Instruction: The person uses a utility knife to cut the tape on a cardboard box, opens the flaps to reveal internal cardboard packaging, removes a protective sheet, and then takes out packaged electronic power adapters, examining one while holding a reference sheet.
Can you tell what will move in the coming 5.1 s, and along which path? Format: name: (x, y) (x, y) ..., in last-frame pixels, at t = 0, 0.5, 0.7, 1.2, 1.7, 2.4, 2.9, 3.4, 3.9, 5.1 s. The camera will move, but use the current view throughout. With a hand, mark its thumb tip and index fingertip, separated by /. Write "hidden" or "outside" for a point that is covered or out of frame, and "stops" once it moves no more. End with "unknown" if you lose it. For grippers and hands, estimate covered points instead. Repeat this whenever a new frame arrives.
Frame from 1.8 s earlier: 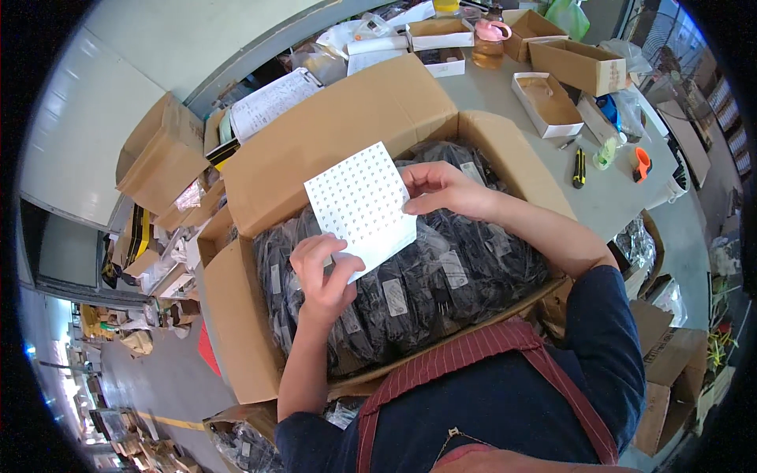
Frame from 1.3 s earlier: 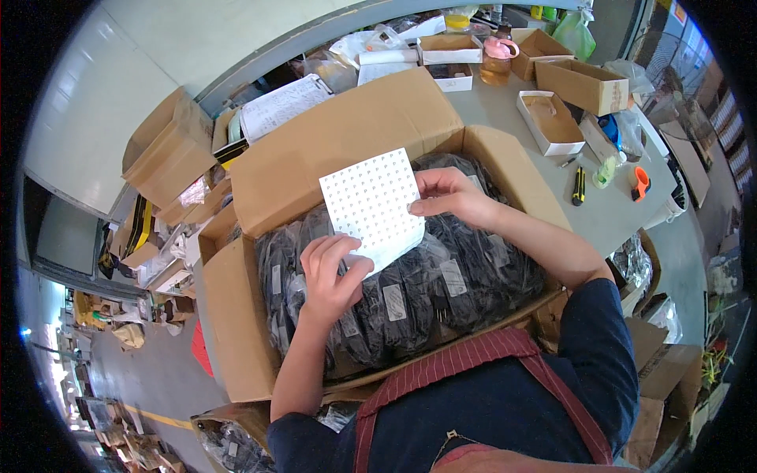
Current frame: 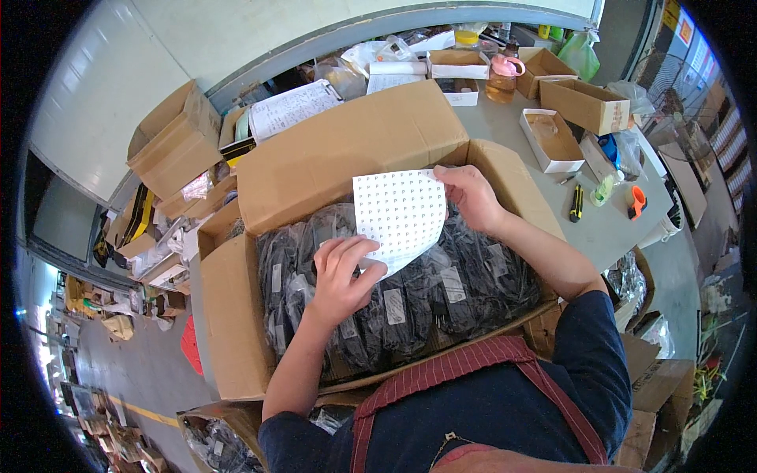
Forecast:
white sheet of small round stickers: (399, 218) (350, 235) (380, 265) (403, 279) (413, 285) (418, 282) (405, 295) (409, 282) (416, 284) (394, 232)
left hand: (365, 271)/(378, 270) (322, 251)/(310, 245) (338, 240)/(328, 231) (378, 254)/(365, 234) (392, 250)/(385, 234) (390, 240)/(379, 231) (377, 253)/(375, 251) (371, 247)/(368, 249) (368, 246)/(365, 259) (285, 265)/(248, 244)
right hand: (439, 171)/(424, 193) (443, 152)/(431, 171) (430, 163)/(414, 178) (403, 249)/(396, 224) (422, 247)/(413, 223) (423, 223)/(428, 220) (412, 245)/(410, 237) (414, 228)/(413, 226) (419, 230)/(417, 224) (428, 183)/(425, 180)

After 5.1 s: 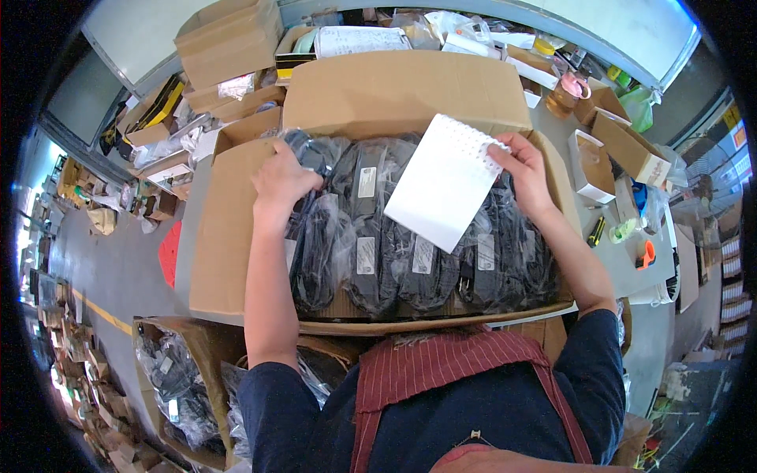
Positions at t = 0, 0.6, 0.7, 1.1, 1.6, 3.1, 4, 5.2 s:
white sheet of small round stickers: (444, 182) (590, 130) (596, 131) (568, 121) (530, 244) (512, 273) (474, 233) (465, 250)
black power adapter in clear bag: (307, 166) (399, 158) (419, 164) (433, 182) (428, 223) (408, 246) (397, 254) (393, 261)
left hand: (313, 181)/(280, 149) (378, 192)/(421, 177) (414, 222)/(449, 226) (432, 208)/(440, 196) (410, 245)/(396, 241) (432, 187)/(416, 182) (420, 193)/(401, 178) (426, 194)/(403, 182)
right hand: (494, 148)/(490, 144) (570, 121)/(554, 115) (564, 121)/(544, 117) (546, 122)/(520, 121) (496, 233)/(483, 237) (509, 196)/(497, 191) (491, 170)/(490, 170) (459, 183)/(448, 165)

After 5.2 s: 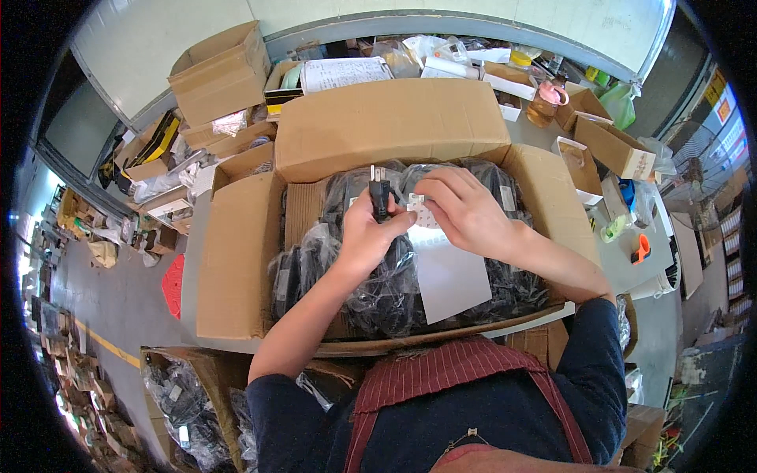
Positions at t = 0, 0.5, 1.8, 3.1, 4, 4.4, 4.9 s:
black power adapter in clear bag: (384, 281) (384, 283) (384, 288) (368, 266) (172, 413) (181, 399) (181, 399)
left hand: (410, 218)/(388, 208) (410, 218)/(390, 210) (413, 210)/(417, 211) (378, 194)/(390, 199) (161, 449)/(156, 445) (175, 443)/(172, 440) (293, 253)/(290, 224)
right hand: (439, 204)/(426, 189) (431, 208)/(423, 201) (420, 202)/(422, 194) (443, 159)/(458, 169) (448, 163)/(453, 168) (442, 174)/(444, 179) (432, 197)/(444, 204)

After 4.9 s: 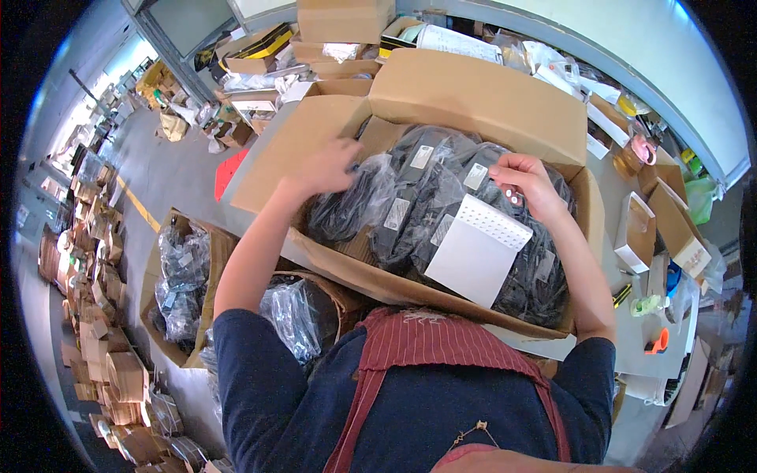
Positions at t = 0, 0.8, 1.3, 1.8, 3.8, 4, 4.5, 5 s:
black power adapter in clear bag: (357, 199) (331, 181) (344, 211) (360, 219) (413, 230) (428, 222) (448, 218) (445, 222)
left hand: (351, 170)/(360, 146) (284, 162)/(304, 133) (357, 175)/(348, 164) (387, 182)/(375, 174) (482, 204)/(476, 221) (478, 200)/(468, 198) (494, 204)/(489, 190) (487, 183)/(481, 177)
right hand: (493, 170)/(502, 182) (510, 148)/(516, 164) (503, 153)/(509, 167) (515, 147)/(518, 161) (509, 201)/(500, 186) (515, 175)/(513, 173) (523, 145)/(524, 163) (527, 150)/(525, 144)

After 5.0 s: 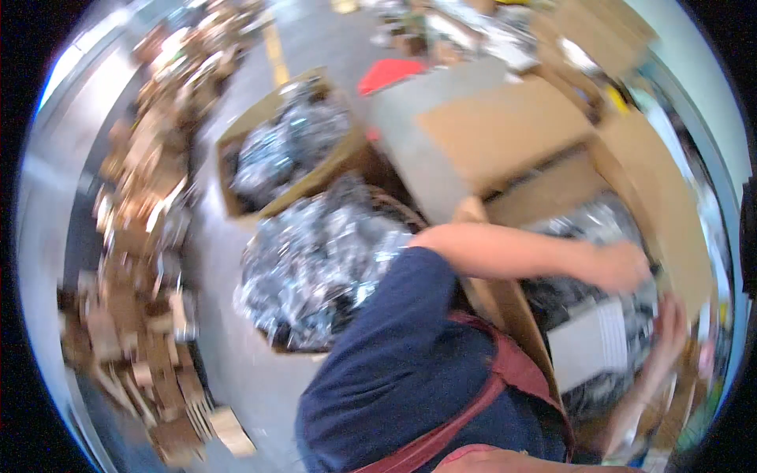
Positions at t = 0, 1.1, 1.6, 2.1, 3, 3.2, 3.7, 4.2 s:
black power adapter in clear bag: (574, 290) (577, 250) (571, 245) (572, 245) (576, 239) (560, 221) (376, 81) (309, 119)
left hand: (626, 293)/(625, 283) (636, 282)/(618, 296) (634, 280)/(620, 295) (636, 283)/(619, 296) (637, 281)/(621, 296) (636, 195)/(630, 220) outside (271, 125)/(278, 127)
right hand: (670, 302)/(669, 293) (648, 295)/(659, 290) (649, 296)/(658, 293) (649, 293)/(656, 294) (660, 296)/(657, 304) (671, 304)/(665, 307) (658, 299)/(650, 306) (658, 300)/(649, 310)

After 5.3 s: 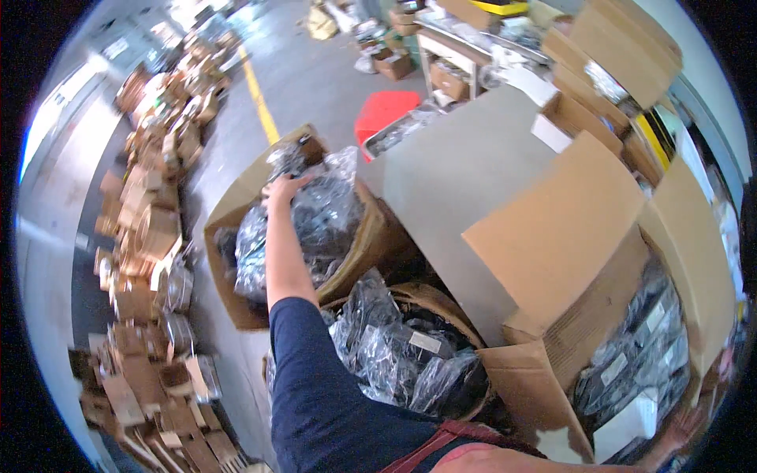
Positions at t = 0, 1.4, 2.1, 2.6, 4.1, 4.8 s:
black power adapter in clear bag: (322, 201) (655, 347) (634, 423) (632, 399) (664, 419) (649, 416)
left hand: (309, 180)/(287, 177) (690, 287)/(699, 282) (630, 425)/(634, 427) (617, 465)/(624, 465) (660, 403)/(687, 387) (638, 380)/(630, 378)

